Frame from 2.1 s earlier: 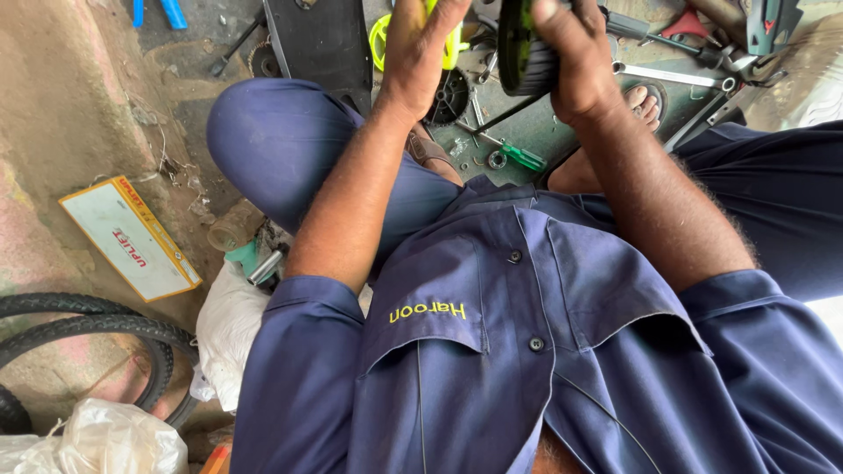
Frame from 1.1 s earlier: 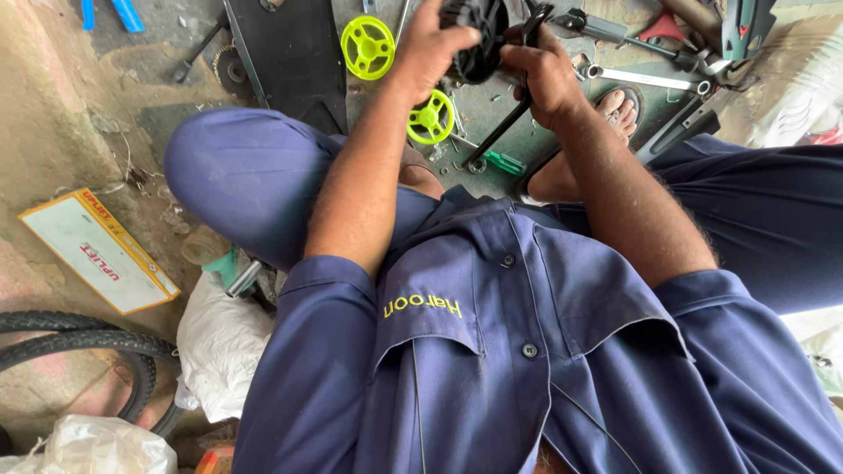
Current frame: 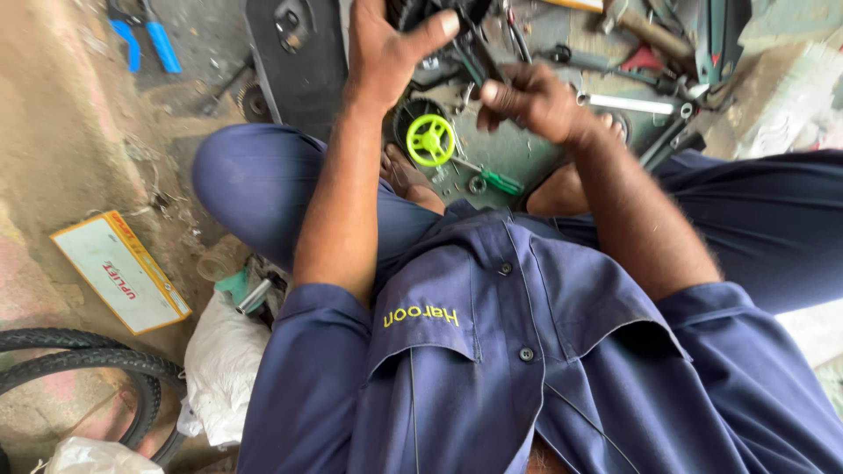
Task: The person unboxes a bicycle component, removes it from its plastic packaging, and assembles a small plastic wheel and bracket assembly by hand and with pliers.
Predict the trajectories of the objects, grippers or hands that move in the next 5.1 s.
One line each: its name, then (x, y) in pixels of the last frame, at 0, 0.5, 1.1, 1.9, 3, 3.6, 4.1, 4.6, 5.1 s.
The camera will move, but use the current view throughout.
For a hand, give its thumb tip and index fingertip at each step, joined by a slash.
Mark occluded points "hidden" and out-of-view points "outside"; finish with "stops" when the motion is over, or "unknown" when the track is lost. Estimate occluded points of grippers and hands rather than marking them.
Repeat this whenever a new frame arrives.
black plastic training wheel: (441, 13) (443, 32) outside outside (438, 10) (446, 21) outside (421, 4) (415, 4)
slotted black metal bracket: (482, 59) (456, 108) (422, 171) (401, 167) (378, 198) (379, 200) (377, 192) (389, 218) (393, 204)
left hand: (453, 25)/outside (436, 107)/(434, 61) (355, 9)/(380, 17) outside/(429, 17) outside/(426, 9) (424, 9)/(434, 17) outside outside outside
right hand: (479, 92)/(483, 98) (461, 105)/(453, 73) (440, 135)/(437, 81) (489, 27)/(484, 26) outside (469, 21)/(462, 7) outside (435, 31)/(426, 19) (448, 34)/(427, 12)

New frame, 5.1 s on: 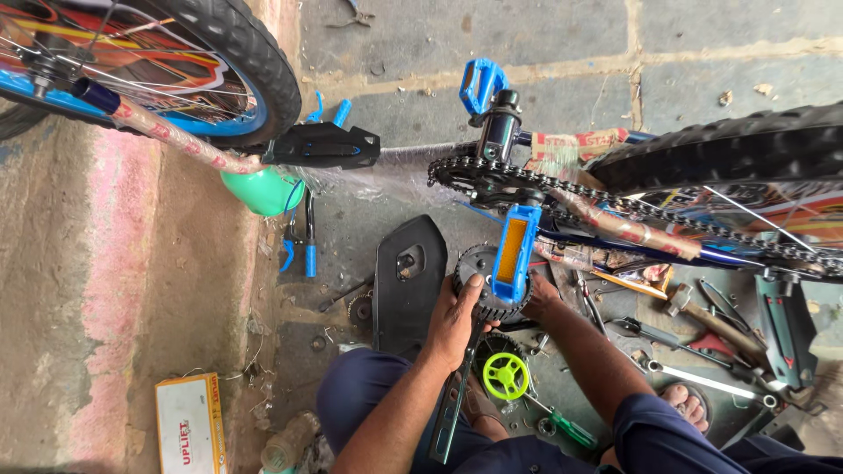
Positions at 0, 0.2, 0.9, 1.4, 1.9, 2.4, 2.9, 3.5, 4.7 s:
black plastic training wheel: (485, 280) (488, 280) (522, 281) (538, 300) (540, 306) (540, 309) (548, 321) (520, 342) (397, 342)
slotted black metal bracket: (450, 408) (450, 397) (446, 386) (447, 393) (449, 397) (447, 400) (447, 404) (422, 398) (271, 414)
metal pliers: (589, 303) (589, 303) (589, 303) (589, 303) (589, 303) (589, 303) (589, 303) (589, 303) (556, 277)
left hand: (475, 276)/(478, 275) (477, 273)/(478, 273) (498, 268)/(505, 262) (516, 283)/(524, 277) (518, 291)/(527, 284) (520, 294)/(528, 285) (531, 309)/(534, 289) (510, 338)/(511, 312) (394, 351)/(373, 302)
right hand: (503, 291)/(490, 276) (511, 291)/(509, 277) (590, 308)/(594, 300) (565, 317)/(563, 309) (568, 323)/(565, 318) (560, 324)/(562, 321) (563, 339)/(566, 312) (529, 350)/(526, 300) (566, 327)/(566, 297)

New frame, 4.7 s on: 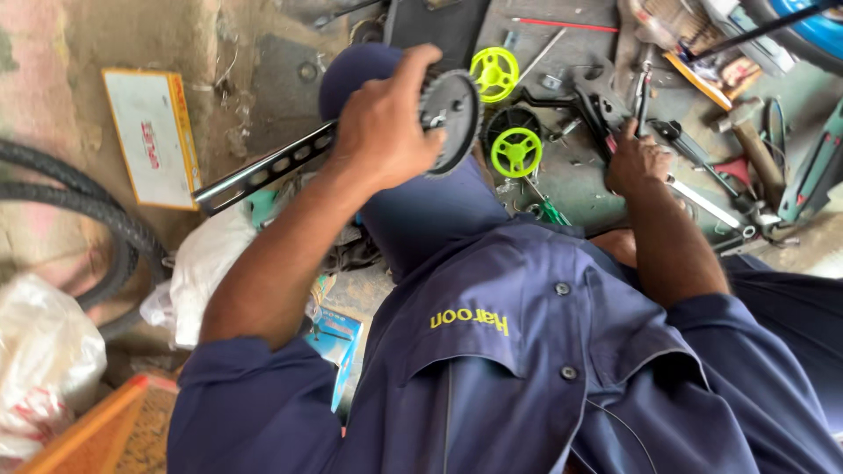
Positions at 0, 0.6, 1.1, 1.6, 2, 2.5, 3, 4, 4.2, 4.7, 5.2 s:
black plastic training wheel: (448, 121) (462, 112) (462, 114) (462, 111) (463, 110) (463, 111) (457, 132) (468, 123) stops
slotted black metal bracket: (270, 167) (288, 162) (289, 161) (286, 160) (286, 158) (284, 157) (269, 131) (313, 193) stops
metal pliers: (641, 95) (530, 123) (505, 117) (499, 108) (506, 98) (505, 103) (508, 159) (512, 134) stops
left hand: (439, 132)/(431, 49) (448, 119)/(443, 42) (445, 118)/(442, 46) (450, 120)/(444, 52) (449, 118)/(443, 51) (450, 119)/(445, 49) (453, 136)/(450, 60) (484, 169)/(449, 63) stops
right hand: (618, 159)/(638, 124) (560, 172)/(588, 175) (541, 163)/(569, 146) (582, 120)/(565, 88) (586, 91)/(548, 41) (587, 100)/(528, 61) (543, 213)/(560, 208) (563, 169)/(551, 122) (554, 168)/(550, 134) (575, 157)/(561, 119) (563, 165)/(550, 110)

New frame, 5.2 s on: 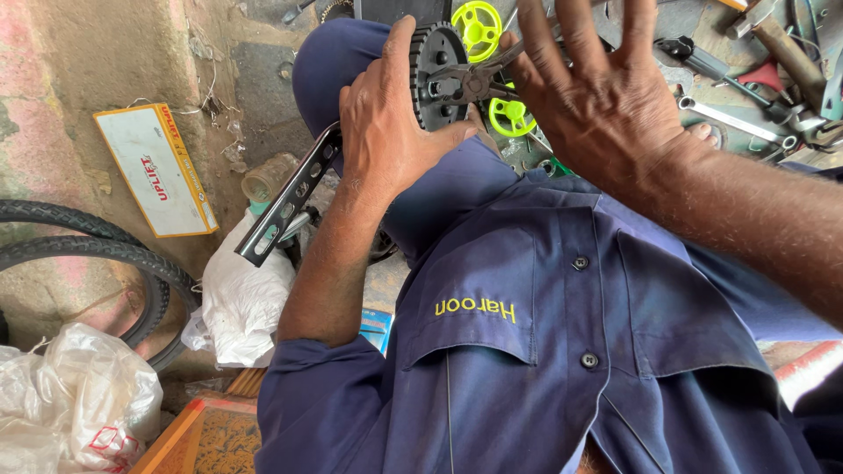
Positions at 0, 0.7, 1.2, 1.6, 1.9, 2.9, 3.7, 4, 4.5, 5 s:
black plastic training wheel: (439, 79) (419, 82) (384, 113) (400, 125) (406, 103) (401, 101) (399, 97) (409, 108) (418, 110) (397, 95)
slotted black metal bracket: (290, 198) (291, 208) (259, 212) (239, 230) (247, 225) (255, 220) (263, 227) (272, 226) (272, 209) (269, 226)
neon green hub cap: (512, 112) (512, 112) (512, 112) (510, 109) (418, 110) (386, 130) (374, 118) (391, 130) (407, 128) (385, 109)
metal pliers: (485, 82) (557, 36) (596, 46) hidden hidden hidden hidden hidden hidden hidden
left hand: (470, 127)/(402, 17) (457, 125)/(375, 30) (342, 135)/(322, 55) (304, 145)/(336, 60) (330, 107)/(350, 41) (339, 98)/(353, 34) (371, 108)/(333, 52) (378, 134)/(328, 78) (391, 124)/(359, 74) (386, 132)/(333, 77)
right hand: (551, 107)/(523, 46) (600, 80)/(568, 37) (575, 133)/(575, 92) (520, 132)/(511, 75) (455, 171)/outside (426, 119)/(425, 91) (422, 117)/(409, 83) (439, 78)/(420, 39) (441, 69)/(430, 54) (426, 170)/(414, 37)

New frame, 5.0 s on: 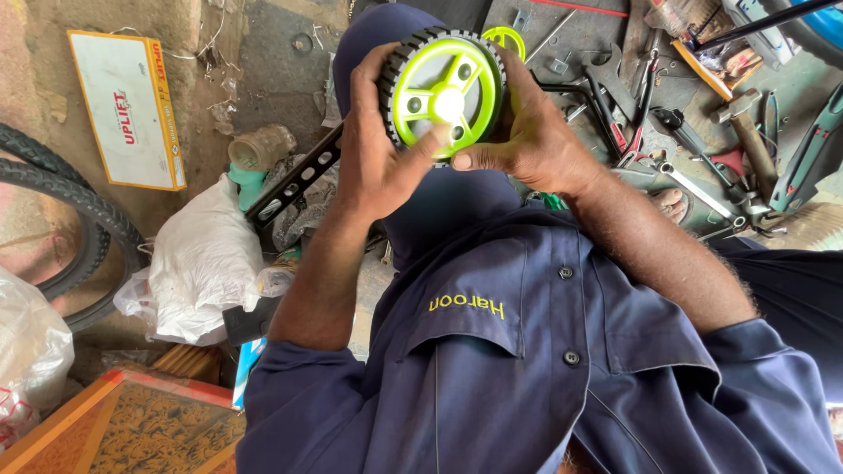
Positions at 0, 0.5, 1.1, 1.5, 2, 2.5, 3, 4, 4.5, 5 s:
black plastic training wheel: (443, 95) (424, 96) hidden hidden hidden hidden (294, 95) stops
neon green hub cap: (447, 99) (424, 97) hidden hidden hidden hidden (297, 95) stops
black plastic training wheel: (530, 135) (530, 135) (530, 135) (530, 135) (530, 135) (523, 145) (665, 34) (653, 35) (661, 48) outside
slotted black metal bracket: hidden hidden (603, 116) (600, 116) (587, 121) (549, 143) (508, 166) (512, 181) (529, 181) (497, 113)
left hand: (433, 122)/(397, 59) (407, 119)/(358, 37) (341, 101)/(331, 86) (344, 122)/(329, 106) (485, 19)/(470, 8) unknown
right hand: (458, 167)/(474, 47) (462, 151)/(483, 50) (567, 160)/(573, 145) (596, 142)/(594, 134) (594, 72)/(583, 82) (517, 165)/(550, 118) (647, 55)/(672, 27) (796, 78)/(758, 53) (702, 35)/(705, 4) (609, 78)/(610, 75)

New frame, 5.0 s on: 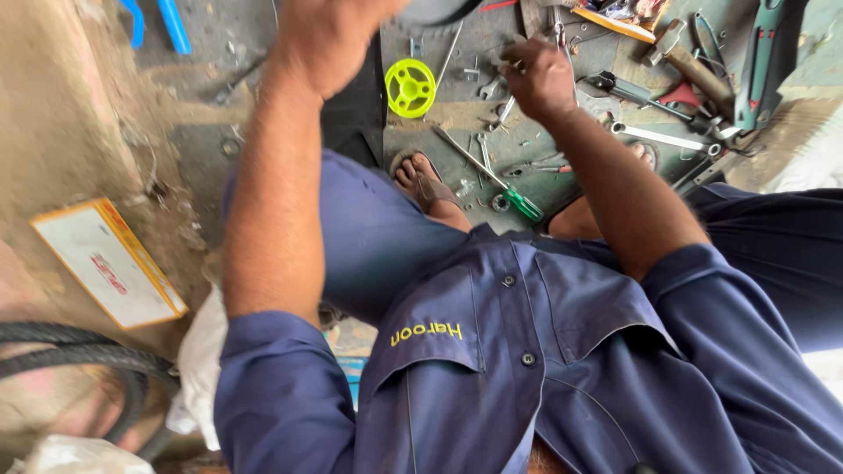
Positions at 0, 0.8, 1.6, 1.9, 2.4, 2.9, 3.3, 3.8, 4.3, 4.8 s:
black plastic training wheel: (435, 8) outside (480, 16) (477, 14) (483, 10) (492, 11) (484, 8) (491, 10) (502, 25) (504, 34)
slotted black metal bracket: (377, 169) (262, 91) (272, 74) (274, 75) (279, 77) (274, 70) (292, 83) (294, 80) (300, 66) (304, 67)
left hand: (397, 5)/(383, 10) (435, 8)/outside (453, 27)/outside (447, 33)/outside (450, 28)/outside (459, 11)/outside (468, 33)/outside (470, 34)/outside (472, 37)/outside (482, 42)/outside
right hand: (502, 58)/(503, 53) (467, 71)/(463, 47) (490, 32)/(500, 21) (492, 39)/(491, 21) (495, 31)/(509, 4) (523, 47)/(522, 50) (483, 40)/(477, 45) (493, 41)/(481, 40) (549, 14)/(554, 5) (517, 24)/(519, 14)

